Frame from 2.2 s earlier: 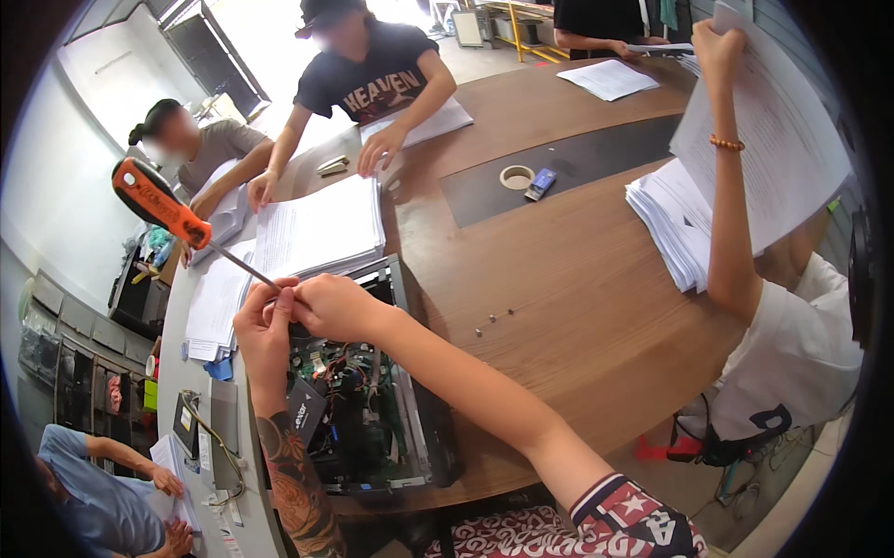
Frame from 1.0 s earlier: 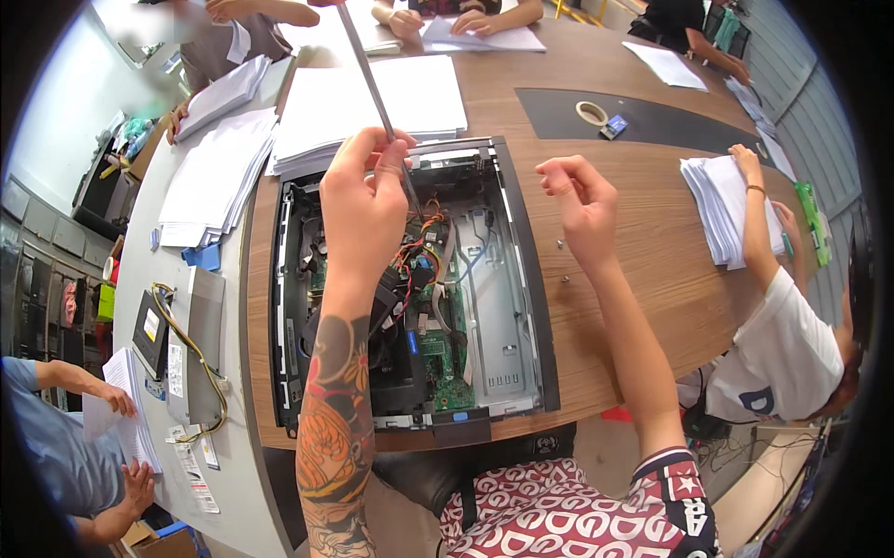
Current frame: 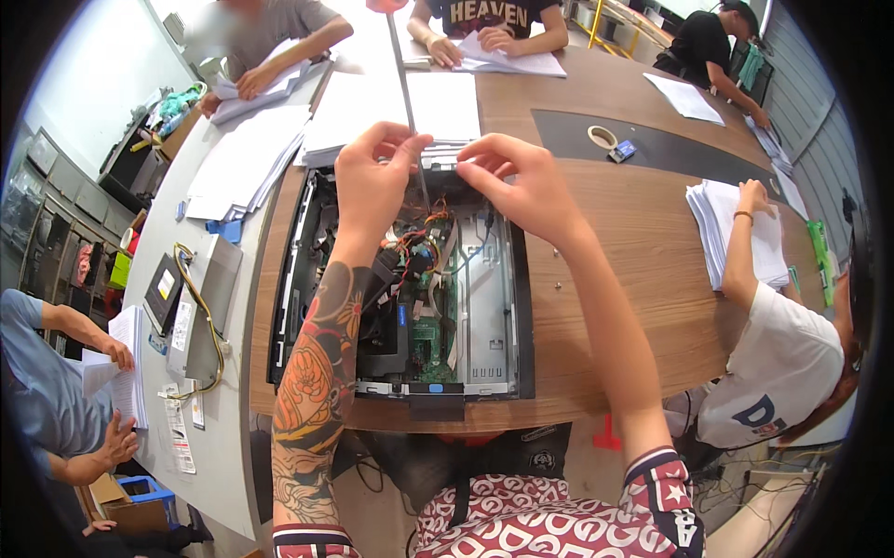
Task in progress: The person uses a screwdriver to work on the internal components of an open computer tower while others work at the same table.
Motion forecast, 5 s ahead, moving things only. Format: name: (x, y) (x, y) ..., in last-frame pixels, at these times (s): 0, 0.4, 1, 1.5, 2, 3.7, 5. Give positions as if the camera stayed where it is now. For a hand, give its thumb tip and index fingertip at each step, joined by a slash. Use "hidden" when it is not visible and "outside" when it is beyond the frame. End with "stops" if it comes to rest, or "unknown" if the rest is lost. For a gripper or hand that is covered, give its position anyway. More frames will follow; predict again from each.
orange and black screwdriver: (394, 35) (383, 25) (376, 35) (349, 66) (350, 73) (350, 43) (334, 65)
left hand: (422, 139)/(416, 143) (435, 135)/(413, 147) (425, 149)/(433, 137) (407, 162)/(416, 157) (419, 163)/(412, 159) unknown
right hand: (466, 167)/(466, 157) (423, 192)/(424, 189) (427, 192)/(426, 185) (429, 199)/(424, 194) (421, 197)/(423, 196) (417, 186)/(419, 186) (423, 199)/(420, 194)

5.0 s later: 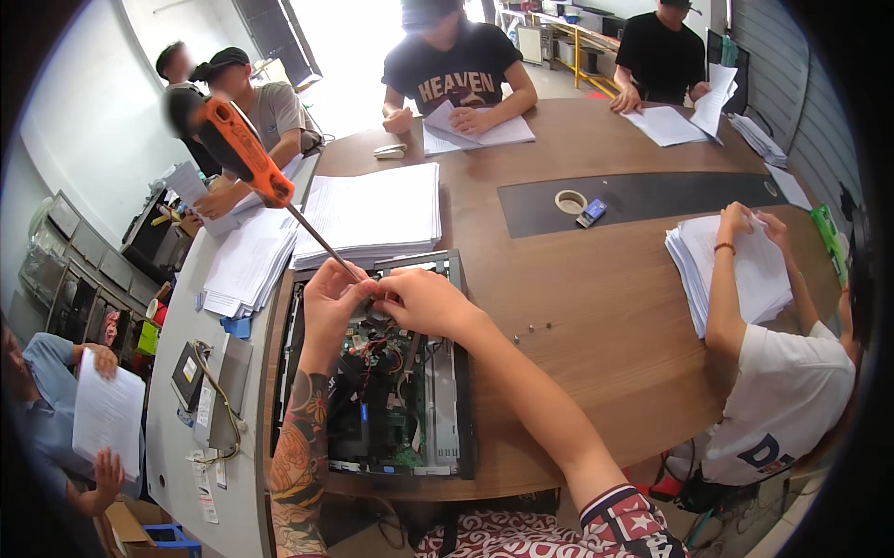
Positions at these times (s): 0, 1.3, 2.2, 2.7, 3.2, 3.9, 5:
orange and black screwdriver: (284, 199) (286, 181) (252, 194) (264, 208) (262, 227) (290, 199) (323, 192)
left hand: (372, 282)/(360, 280) (364, 275)/(368, 256) (354, 280)/(352, 260) (358, 289)/(359, 278) (352, 294)/(362, 271) (369, 285)/(368, 282) (377, 279)/(376, 275)

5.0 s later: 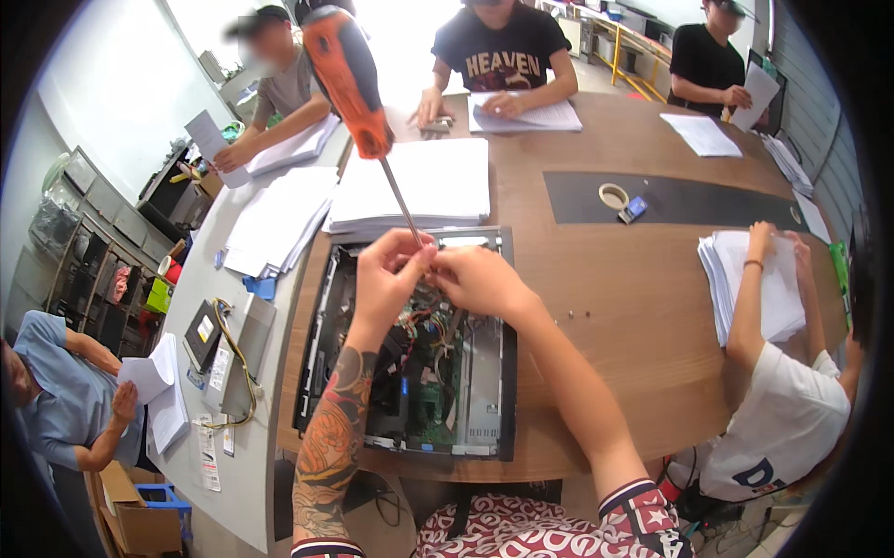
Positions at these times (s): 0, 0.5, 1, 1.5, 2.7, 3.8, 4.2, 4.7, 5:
orange and black screwdriver: (380, 153) (440, 166) (441, 134) (443, 157) (429, 157) (432, 173) (408, 164) (445, 171) (440, 178)
open computer tower: (413, 349) (413, 349) (413, 349) (418, 344) (446, 369) stops
left hand: (430, 249)/(429, 244) (444, 252)/(449, 247) (312, 285)/(314, 261) (330, 335)/(332, 290) (442, 229)/(477, 218) (452, 253)/(451, 235) (449, 252)/(467, 229) (466, 256)/(484, 247) (460, 262)/(470, 256)
right hand: (432, 279)/(440, 275) (437, 281)/(446, 279) (431, 274)/(440, 277) (435, 279)/(445, 282) (452, 299)/(463, 301) (452, 305)/(466, 305) (464, 302)/(466, 301) (455, 307)/(469, 301) (447, 308)/(463, 302)

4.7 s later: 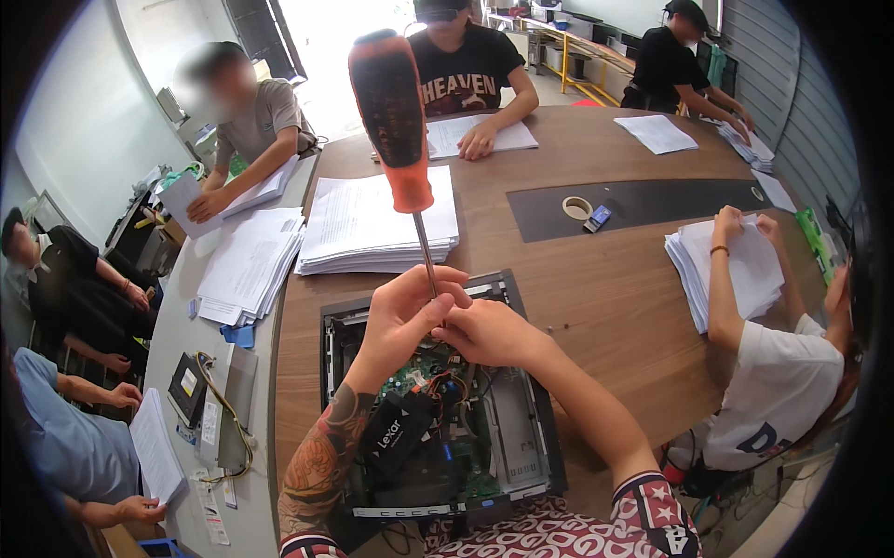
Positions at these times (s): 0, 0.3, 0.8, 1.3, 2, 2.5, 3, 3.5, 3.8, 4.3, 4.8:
orange and black screwdriver: (415, 205) (411, 212) (448, 217) (435, 213) (398, 190) (379, 189) (426, 181) (405, 191) (399, 217) (359, 205) (395, 199)
left hand: (448, 288)/(463, 277) (441, 294)/(449, 287) (444, 295)/(448, 289) (443, 301)/(452, 288) (433, 283)/(436, 274) (435, 285)/(407, 288) (430, 282)/(433, 252) (430, 286)/(442, 270) (439, 298)/(432, 291) (424, 280)/(428, 264) (435, 285)/(431, 277)

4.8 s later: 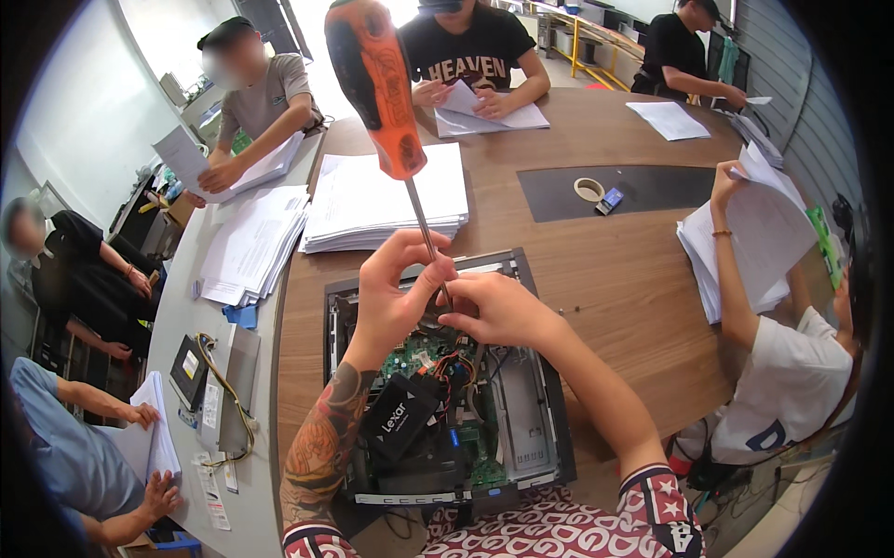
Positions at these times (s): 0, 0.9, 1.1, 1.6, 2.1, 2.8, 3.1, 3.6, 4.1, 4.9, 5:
orange and black screwdriver: (407, 172) (405, 164) (420, 172) (401, 162) (432, 171) (397, 164) (415, 156) (416, 179) (352, 193) (419, 158) (419, 157)
left hand: (448, 261)/(443, 253) (439, 257)/(438, 248) (445, 261)/(444, 254) (436, 253)/(449, 252) (442, 263)/(458, 258) (446, 261)/(435, 258) (436, 251)/(457, 228) (447, 267)/(464, 270) (439, 272)/(423, 259) (440, 252)/(456, 244) (441, 254)/(453, 245)

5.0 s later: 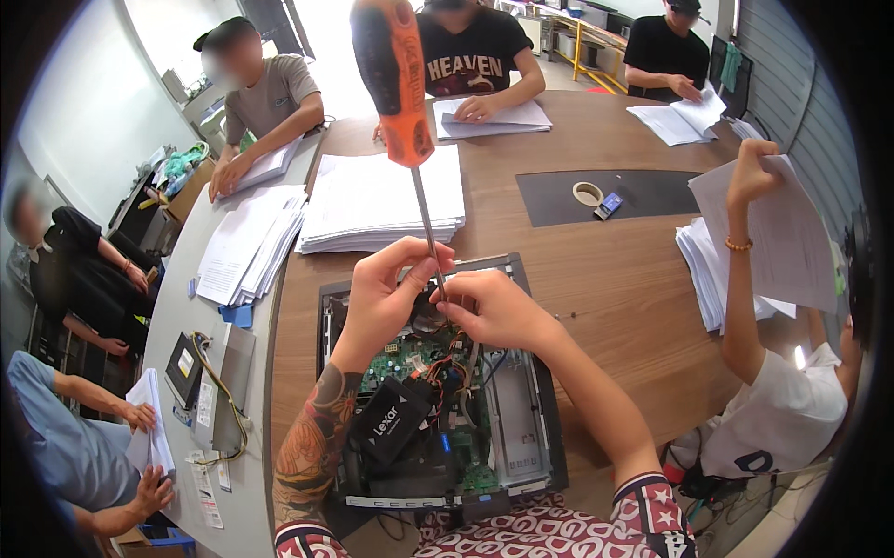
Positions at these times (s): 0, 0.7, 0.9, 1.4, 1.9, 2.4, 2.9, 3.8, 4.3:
orange and black screwdriver: (413, 160) (352, 192) (337, 219) (401, 166) (445, 144) (458, 147) (439, 146) (426, 150) (434, 157)
left hand: (433, 259)/(446, 250) (457, 280)/(439, 276) (451, 267)/(438, 268) (458, 277)/(457, 263) (446, 266)/(447, 260) (451, 273)/(456, 256) (458, 281)/(457, 257) (450, 268)/(446, 250) (463, 273)/(446, 250)
right hand: (442, 310)/(443, 306) (443, 319)/(443, 307) (434, 328)/(435, 313) (442, 315)/(442, 306) stops

